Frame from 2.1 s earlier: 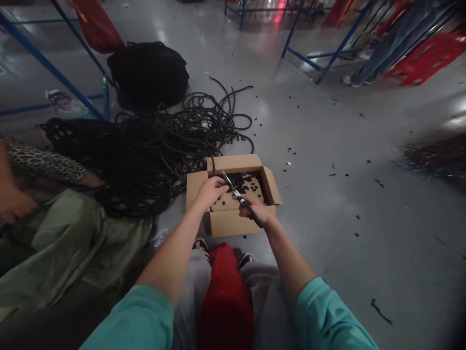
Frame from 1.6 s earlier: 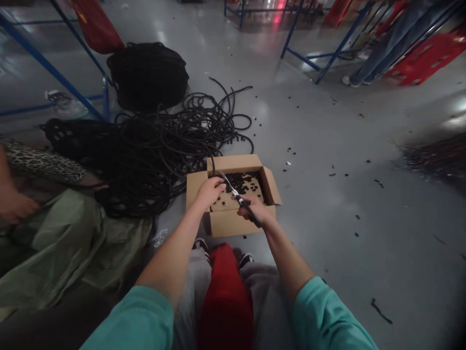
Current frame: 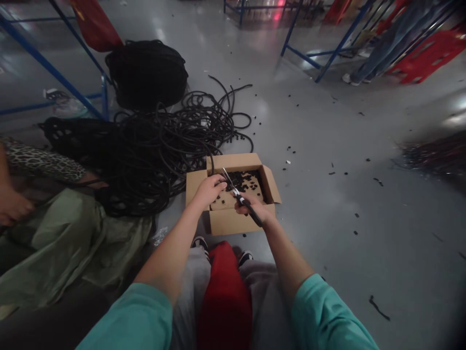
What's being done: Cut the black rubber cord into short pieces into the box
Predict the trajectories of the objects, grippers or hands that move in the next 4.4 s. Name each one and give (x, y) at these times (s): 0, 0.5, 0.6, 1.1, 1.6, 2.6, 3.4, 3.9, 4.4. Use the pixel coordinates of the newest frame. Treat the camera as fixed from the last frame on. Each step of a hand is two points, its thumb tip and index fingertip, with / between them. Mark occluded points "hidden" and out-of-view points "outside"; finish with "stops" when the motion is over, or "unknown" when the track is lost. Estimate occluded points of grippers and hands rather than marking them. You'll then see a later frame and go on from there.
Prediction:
left hand: (225, 185)/(226, 184) (226, 182)/(224, 190) (227, 181)/(223, 189) (226, 178)/(223, 187) (230, 180)/(223, 190) (230, 186)/(229, 191) (224, 175)/(227, 177) (224, 181)/(221, 179) (226, 186)/(225, 183)
right hand: (238, 212)/(229, 195) (237, 212)/(229, 197) (237, 211)/(229, 197) (237, 211)/(230, 197) (236, 213)/(228, 198) (236, 208)/(231, 195) (235, 202)/(235, 196) (234, 209)/(232, 200) (233, 210)/(231, 195)

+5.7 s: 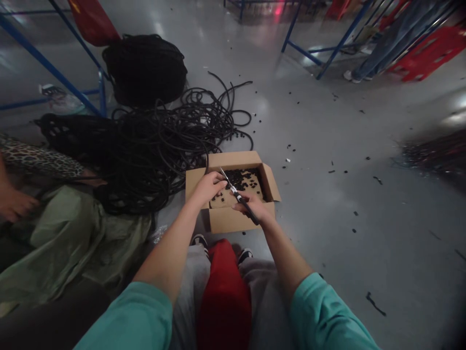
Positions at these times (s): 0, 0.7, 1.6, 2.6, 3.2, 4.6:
black rubber cord: (208, 165) (208, 165) (209, 164) (204, 172) (205, 170) (203, 174)

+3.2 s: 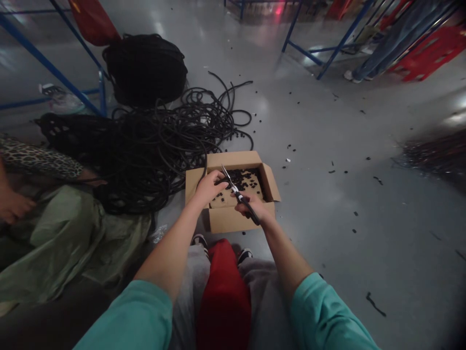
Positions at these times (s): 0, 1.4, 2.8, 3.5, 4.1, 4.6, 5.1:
black-handled scissors: (238, 193) (239, 196) (238, 196) (238, 194) (238, 193) (237, 191) (244, 185)
right hand: (237, 208)/(231, 197) (237, 211)/(230, 196) (237, 212)/(231, 198) (236, 209)/(230, 195) (236, 208)/(228, 195) (237, 205)/(232, 196) (239, 198)/(238, 189)

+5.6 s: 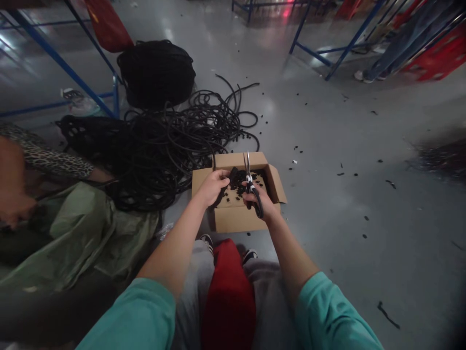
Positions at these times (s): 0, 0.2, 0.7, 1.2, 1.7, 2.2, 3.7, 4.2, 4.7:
black-handled scissors: (250, 185) (245, 189) (236, 194) (232, 193) (229, 194) (232, 194) (236, 194) stops
black rubber cord: (214, 166) (211, 164) (200, 175) (196, 175) (195, 176) (197, 174) (201, 175) stops
left hand: (231, 182)/(233, 175) (227, 176)/(228, 171) (222, 179)/(222, 178) (220, 181)/(221, 181) (216, 183)/(218, 182) (221, 183)/(221, 182) (225, 185)/(227, 183) (227, 188)/(230, 186) (227, 186)/(232, 187)
right hand: (244, 197)/(243, 185) (241, 202)/(237, 189) (235, 209)/(229, 194) (232, 209)/(225, 196) (228, 209)/(222, 197) (230, 207)/(225, 197) (236, 208)/(230, 197) stops

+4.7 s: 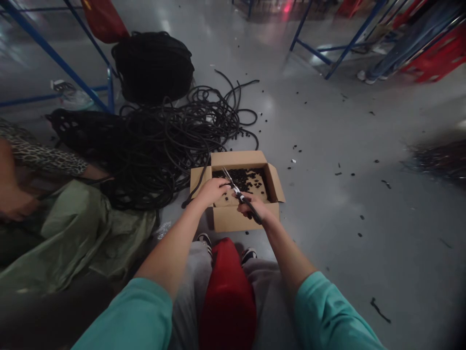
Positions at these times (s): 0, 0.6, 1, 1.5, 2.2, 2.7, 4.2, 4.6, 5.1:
black rubber cord: (202, 174) (209, 170) (210, 169) (210, 168) (207, 171) (205, 173) (204, 174) (208, 171) (207, 170)
left hand: (228, 187)/(232, 187) (230, 179)/(228, 187) (231, 178)/(229, 186) (226, 177)/(227, 176) (227, 184)/(226, 185) (228, 186)/(227, 183) (232, 188)/(230, 192) (234, 182)/(227, 189) (228, 175)/(225, 183)

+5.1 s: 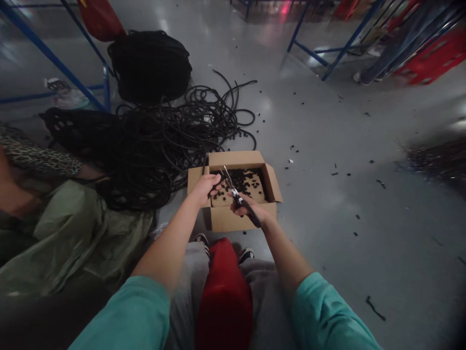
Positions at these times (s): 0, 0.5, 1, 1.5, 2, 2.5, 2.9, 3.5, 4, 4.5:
black rubber cord: (204, 170) (205, 172) (207, 172) (205, 174) (204, 173) (200, 175) (197, 177) (196, 178) (195, 177) (204, 175)
left hand: (225, 175)/(221, 183) (228, 176)/(225, 185) (222, 177)/(226, 185) (230, 179)/(228, 186) (229, 178)/(227, 186) (226, 179)/(223, 182) (225, 184)/(225, 183) (224, 185)/(223, 182) (225, 189)/(227, 187) (230, 187)/(230, 190)

